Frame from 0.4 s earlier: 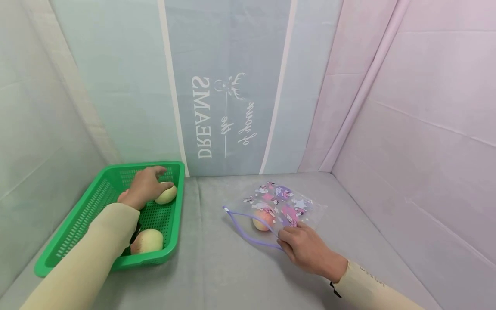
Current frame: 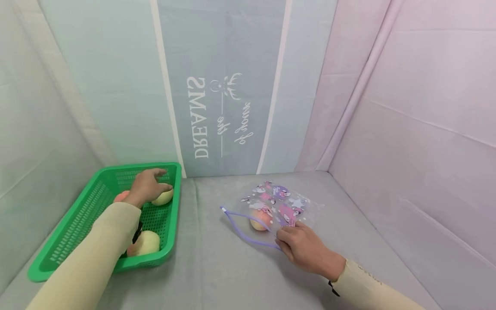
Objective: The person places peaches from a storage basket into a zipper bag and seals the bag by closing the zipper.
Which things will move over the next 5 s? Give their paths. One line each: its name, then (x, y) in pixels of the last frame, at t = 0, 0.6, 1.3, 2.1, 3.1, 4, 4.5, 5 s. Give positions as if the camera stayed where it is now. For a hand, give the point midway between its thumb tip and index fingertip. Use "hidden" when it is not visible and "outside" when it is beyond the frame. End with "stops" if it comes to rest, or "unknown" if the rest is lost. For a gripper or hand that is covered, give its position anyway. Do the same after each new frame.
pale yellow peach: (162, 195) (162, 195) (161, 197) (159, 200) (169, 177) (208, 198) (223, 216) (236, 232)
left hand: (169, 181) (168, 184) (164, 199) (162, 201) (173, 177) (212, 200) (228, 219) (242, 236)

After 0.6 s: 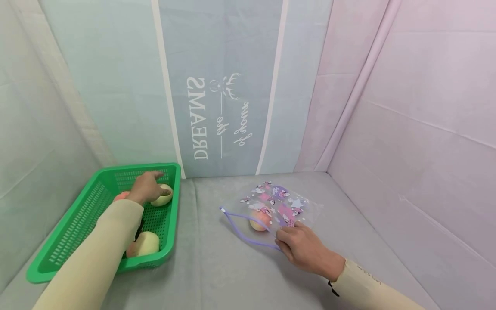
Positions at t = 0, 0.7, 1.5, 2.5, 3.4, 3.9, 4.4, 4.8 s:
pale yellow peach: (161, 195) (160, 197) (157, 200) (168, 176) (207, 196) (223, 213) (236, 230) (242, 234)
left hand: (167, 184) (163, 198) (161, 200) (173, 175) (211, 196) (228, 215) (242, 233) (248, 236)

